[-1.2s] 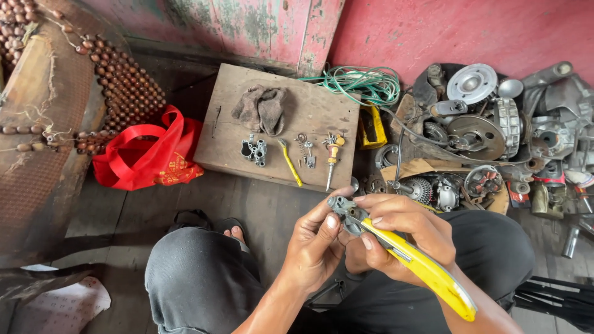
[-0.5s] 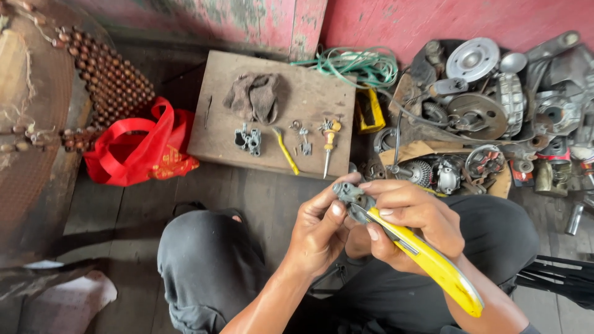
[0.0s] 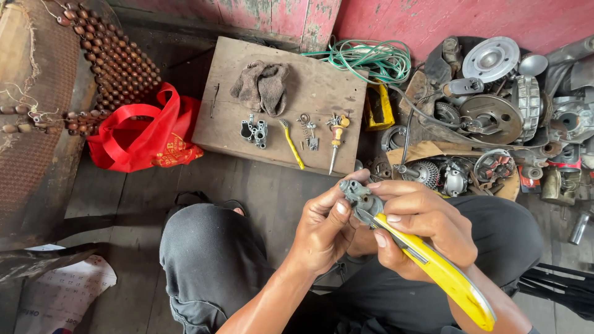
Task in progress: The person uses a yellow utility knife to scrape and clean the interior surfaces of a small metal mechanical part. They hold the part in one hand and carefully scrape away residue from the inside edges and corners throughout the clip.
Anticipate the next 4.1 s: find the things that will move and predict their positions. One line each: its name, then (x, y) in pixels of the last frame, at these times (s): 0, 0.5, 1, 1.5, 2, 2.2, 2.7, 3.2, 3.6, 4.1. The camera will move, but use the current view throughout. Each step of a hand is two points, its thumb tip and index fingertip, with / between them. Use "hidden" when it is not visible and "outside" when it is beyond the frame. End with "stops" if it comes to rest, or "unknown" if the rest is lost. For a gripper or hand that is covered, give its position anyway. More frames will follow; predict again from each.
yellow utility knife: (435, 266) (433, 263) (450, 256) (457, 247) (450, 246) (442, 250) (433, 253) (433, 256) (427, 258) (428, 261)
left hand: (346, 202)/(365, 176) (344, 203)/(364, 175) (342, 202)/(364, 188) (344, 207)/(358, 195) (344, 206)/(359, 191) (345, 204)/(358, 195) (345, 204)/(354, 198) (347, 208)/(353, 197) (350, 207)/(349, 196) (354, 210)/(348, 197)
right hand: (379, 233)/(397, 226) (379, 227)/(395, 224) (393, 225)/(406, 214) (399, 222)/(414, 211) (391, 223)/(405, 211) (380, 221)/(394, 208) (376, 219)/(389, 208) (378, 221)/(395, 209) (374, 220)/(388, 216) (375, 223)/(392, 216)

